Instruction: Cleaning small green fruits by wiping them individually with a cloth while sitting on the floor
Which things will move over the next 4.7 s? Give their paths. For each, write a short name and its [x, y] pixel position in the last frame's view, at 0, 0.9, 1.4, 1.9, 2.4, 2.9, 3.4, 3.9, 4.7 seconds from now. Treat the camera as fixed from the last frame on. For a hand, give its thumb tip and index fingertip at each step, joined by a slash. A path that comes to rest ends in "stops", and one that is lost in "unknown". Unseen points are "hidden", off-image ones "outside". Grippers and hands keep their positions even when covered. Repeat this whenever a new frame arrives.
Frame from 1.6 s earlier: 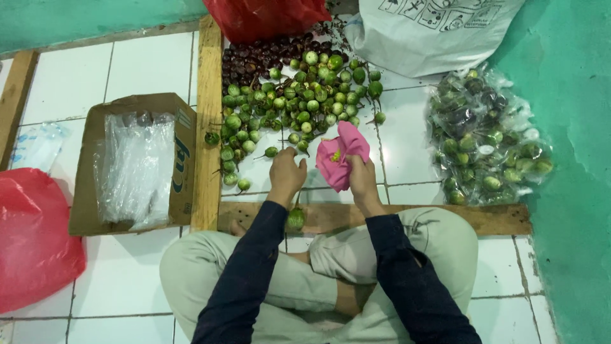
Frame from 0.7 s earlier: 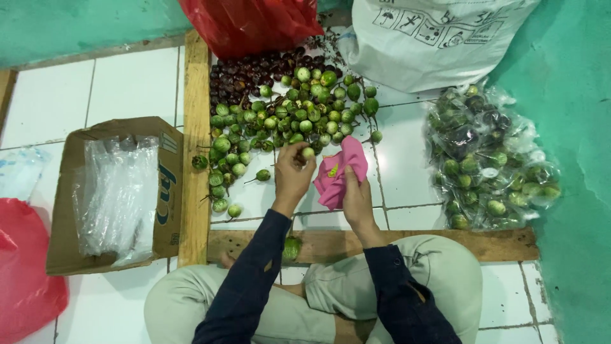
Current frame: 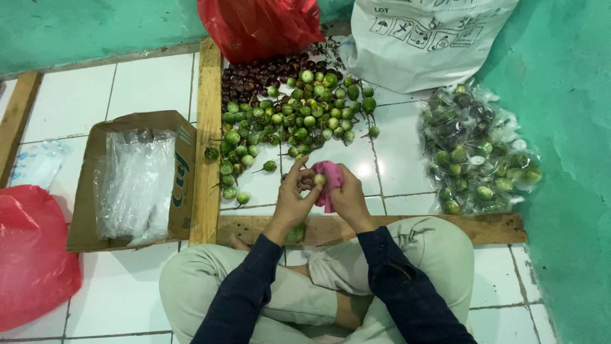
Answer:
pink cloth: [327, 182] [339, 170] [329, 181] [322, 184] [320, 174] [328, 180] [336, 172] [328, 186] [325, 195]
left hand: [320, 187]/[306, 156] [313, 175]/[309, 162] [325, 179]/[321, 169] [323, 181]/[319, 169] [316, 173]/[316, 169] [326, 187]/[311, 160] [319, 173]/[318, 165] [318, 174]/[317, 167] [323, 185]/[324, 170]
right hand: [332, 174]/[325, 175] [345, 164]/[339, 160] [327, 170]/[327, 173] [324, 171]/[318, 165] [316, 178]/[316, 160] [319, 180]/[328, 159] [335, 171]/[332, 160] [340, 167]/[331, 166] [324, 168]/[316, 165]

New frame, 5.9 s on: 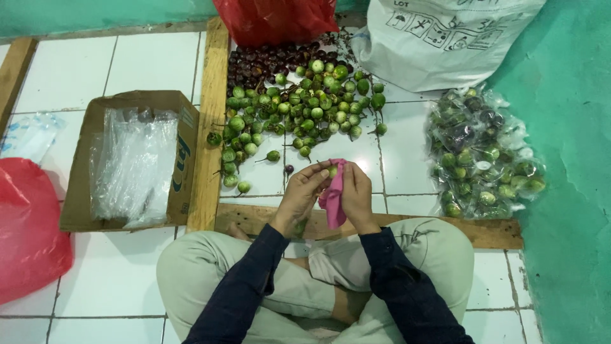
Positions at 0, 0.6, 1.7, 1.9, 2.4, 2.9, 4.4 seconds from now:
pink cloth: [333, 193] [330, 197] [347, 202] [344, 214] [332, 205] [342, 220] [342, 220]
left hand: [328, 172]/[329, 161] [323, 171]/[328, 165] [314, 218]/[313, 212] [318, 219]/[313, 213] [307, 221]/[300, 214] [250, 207]/[236, 202] [158, 162]/[160, 174]
right hand: [347, 165]/[334, 162] [334, 170]/[329, 158] [345, 173]/[347, 167] [338, 210]/[341, 197] [329, 204]/[333, 186] [262, 204]/[262, 195] [148, 199]/[150, 173]

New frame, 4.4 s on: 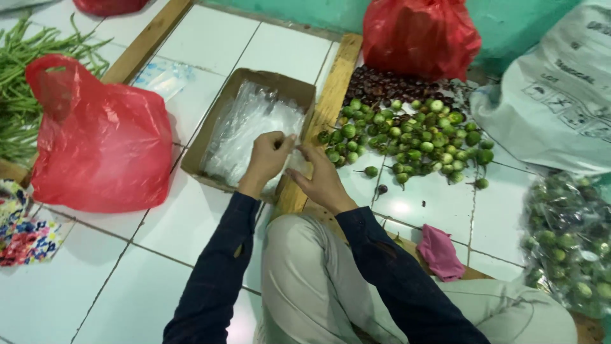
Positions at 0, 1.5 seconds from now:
small clear plastic bag: [295, 158] [440, 195]
left hand: [291, 140]/[286, 152] [426, 203]/[428, 208]
right hand: [289, 169]/[295, 148] [462, 205]/[453, 193]

